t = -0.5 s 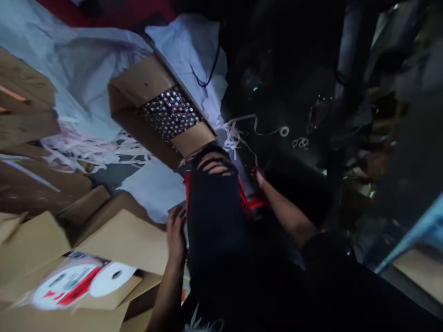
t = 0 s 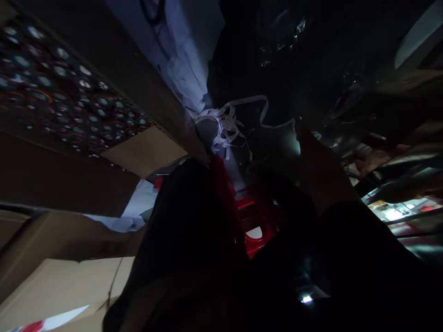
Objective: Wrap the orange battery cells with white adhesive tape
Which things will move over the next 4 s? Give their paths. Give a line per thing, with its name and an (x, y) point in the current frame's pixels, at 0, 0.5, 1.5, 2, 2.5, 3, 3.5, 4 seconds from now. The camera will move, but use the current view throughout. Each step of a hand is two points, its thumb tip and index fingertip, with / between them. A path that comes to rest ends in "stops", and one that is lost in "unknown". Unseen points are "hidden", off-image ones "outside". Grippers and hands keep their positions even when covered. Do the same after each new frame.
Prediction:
white adhesive tape roll: (281, 160) (260, 174) outside outside outside outside outside outside

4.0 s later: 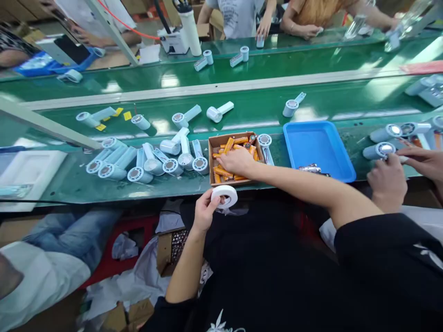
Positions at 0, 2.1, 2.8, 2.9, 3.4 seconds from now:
white adhesive tape roll: (224, 196) (238, 161) stops
orange battery cell: hidden (329, 150) (315, 90) (290, 96) (281, 108)
light blue handheld fan housing: (293, 105) (293, 105) (276, 106) (274, 106) (272, 109)
left hand: (218, 196)/(222, 198) (266, 132)/(258, 134) unknown
right hand: (217, 159)/(222, 160) (331, 148)/(338, 138) (309, 96)/(314, 84) (288, 99)/(287, 90) (280, 112)/(277, 107)

